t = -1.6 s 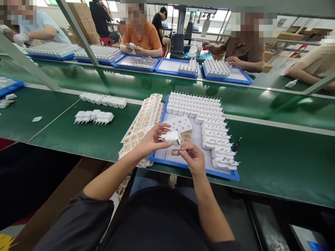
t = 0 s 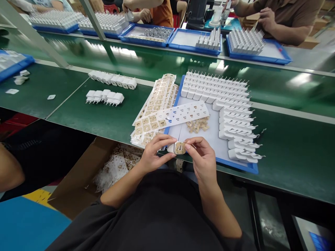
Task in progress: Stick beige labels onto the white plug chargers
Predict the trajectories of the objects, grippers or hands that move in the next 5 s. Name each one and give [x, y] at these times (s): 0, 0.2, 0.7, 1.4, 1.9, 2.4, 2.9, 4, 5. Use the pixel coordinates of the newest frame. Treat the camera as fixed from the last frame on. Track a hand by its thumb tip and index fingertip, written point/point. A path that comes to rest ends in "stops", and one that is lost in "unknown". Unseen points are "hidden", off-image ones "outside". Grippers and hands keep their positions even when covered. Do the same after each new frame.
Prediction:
white label backing strip: [173, 116] [173, 116] [173, 116] [173, 116] [173, 116] [173, 116] [173, 116] [175, 115] [159, 128]
white plug charger: [173, 147] [173, 147] [176, 147] [179, 144] [178, 145] [176, 145] [169, 139] [124, 102] [124, 102]
beige label: [180, 148] [179, 148] [179, 149] [181, 147] [178, 150] [177, 149] [192, 153] [195, 126] hidden
left hand: [175, 154]/[177, 140] [175, 155]/[177, 141] [174, 155]/[174, 143] [175, 151]/[178, 143] [176, 151]/[177, 144] [175, 152]/[176, 142] [168, 146]/[168, 133] [161, 126]/[156, 111] [161, 125]/[165, 120]
right hand: [186, 144]/[188, 145] [184, 144]/[187, 145] [184, 144]/[183, 139] [175, 148]/[179, 140] [179, 145]/[179, 141] [182, 147]/[179, 139] [195, 143]/[194, 142] [193, 130]/[190, 127] [167, 129]/[162, 130]

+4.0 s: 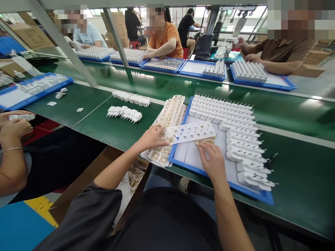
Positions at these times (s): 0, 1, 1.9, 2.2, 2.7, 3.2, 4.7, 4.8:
white label backing strip: [183, 133] [169, 144] [171, 132] stops
white plug charger: hidden hidden [239, 146] [231, 149] [193, 158] [190, 161] [189, 163] [189, 163]
beige label: hidden [167, 150] [189, 171] [192, 175] [194, 170] [189, 169] [188, 165] [188, 165]
left hand: [169, 142]/[166, 128] [171, 141]/[174, 137] [233, 161]/[237, 151] [226, 154]/[225, 146] [188, 164]/[188, 150] [186, 168]/[184, 155] [187, 171]/[188, 158] [187, 170]/[188, 158]
right hand: [200, 149]/[197, 146] [176, 146]/[171, 146] [195, 167]/[192, 170] [197, 169]/[196, 170] [201, 166]/[201, 166] [195, 165]/[194, 165] [193, 162]/[195, 161] [193, 162]/[194, 161]

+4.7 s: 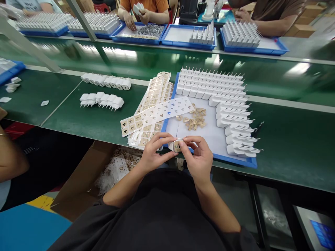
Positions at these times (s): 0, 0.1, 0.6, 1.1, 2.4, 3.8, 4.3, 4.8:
white label backing strip: [157, 114] [157, 114] [157, 114] [157, 114] [157, 114] [161, 126] [174, 112] [167, 119]
white plug charger: [174, 146] [174, 146] [176, 141] [176, 143] [125, 101] [125, 104] stops
beige label: [176, 146] [176, 147] [178, 147] [177, 148] [200, 123] hidden hidden hidden
beige label: hidden hidden hidden hidden hidden hidden [176, 136] [190, 153]
left hand: [176, 152]/[176, 139] [176, 152]/[176, 140] [177, 150]/[176, 143] [176, 151]/[175, 147] [128, 101]/[127, 98] [149, 124]/[151, 115] [144, 117]/[145, 112] [213, 125]/[215, 115]
right hand: [182, 143]/[184, 142] [181, 143]/[183, 142] [180, 143]/[181, 139] [181, 144]/[181, 141] [200, 127]/[198, 123] [153, 126]/[148, 125] [184, 135]/[182, 136] [195, 147]/[194, 148]

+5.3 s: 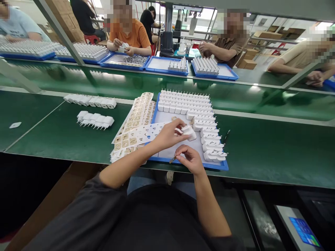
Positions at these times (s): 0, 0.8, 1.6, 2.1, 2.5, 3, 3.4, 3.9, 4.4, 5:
white plug charger: [188, 132] [152, 153] [150, 154] [150, 155] [148, 155] [148, 152] [148, 152] [148, 155] [116, 138] [111, 119]
beige label: [172, 160] [156, 169] [157, 156] [156, 156] [156, 156] [155, 157] [156, 159] [154, 156] [179, 136] hidden
left hand: [190, 137]/[184, 129] [157, 163]/[156, 149] [156, 163]/[155, 150] [156, 163]/[155, 150] [156, 163]/[155, 151] [155, 161]/[152, 153] [155, 161]/[153, 155] [154, 162]/[151, 150] [129, 135]/[127, 129] [116, 119]/[114, 113]
right hand: [177, 156]/[177, 156] [161, 163]/[160, 163] [163, 151]/[164, 151] [162, 152]/[163, 152] [160, 153]/[161, 152] [160, 152]/[159, 148] [159, 153]/[158, 151] [159, 156]/[156, 156] [180, 137]/[179, 132] [179, 140]/[177, 137]

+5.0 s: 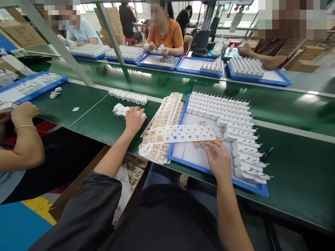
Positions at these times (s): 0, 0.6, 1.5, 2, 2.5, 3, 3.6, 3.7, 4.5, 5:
white plug charger: hidden hidden hidden hidden hidden [233, 134] [188, 152] [190, 152] [184, 158] [186, 158]
beige label: hidden hidden hidden [182, 149] [190, 162] [190, 165] [189, 176] [187, 178] [189, 159] [190, 163]
left hand: [147, 116]/[145, 110] [158, 136]/[153, 131] [169, 137]/[166, 135] [167, 135]/[164, 133] [204, 130]/[206, 123] [231, 140]/[235, 135] [192, 153]/[189, 141] [191, 158]/[189, 146] [187, 166]/[185, 153] [186, 165]/[189, 151]
right hand: [207, 147]/[205, 144] [202, 146]/[199, 143] [171, 145]/[167, 144] [184, 148]/[182, 149] [194, 161]/[193, 163] [195, 164]/[195, 165] [195, 173]/[196, 171] [192, 176]/[193, 176] [196, 157]/[198, 157] [196, 159]/[198, 160]

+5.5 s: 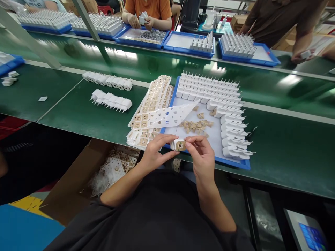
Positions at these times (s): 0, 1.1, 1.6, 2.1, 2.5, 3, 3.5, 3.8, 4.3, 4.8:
white plug charger: [176, 144] [177, 145] [179, 144] [178, 143] [179, 145] [174, 142] [133, 107] [131, 103] [106, 99] [106, 99]
beige label: [180, 145] [178, 145] [180, 145] [179, 149] [179, 148] [178, 152] [197, 126] hidden hidden hidden
left hand: [178, 152]/[179, 138] [177, 150]/[179, 139] [178, 150]/[178, 139] [179, 150]/[178, 144] [178, 150]/[177, 143] [175, 148]/[172, 137] [139, 109]/[136, 102] [135, 103]/[133, 99] [133, 103]/[128, 100] [145, 120]/[141, 115]
right hand: [187, 142]/[189, 143] [183, 142]/[185, 142] [189, 138]/[190, 135] [181, 143]/[182, 141] [183, 144]/[181, 140] [185, 148]/[184, 148] [198, 130]/[196, 125] [198, 130]/[196, 128] [197, 131]/[194, 129] [179, 128]/[174, 123]

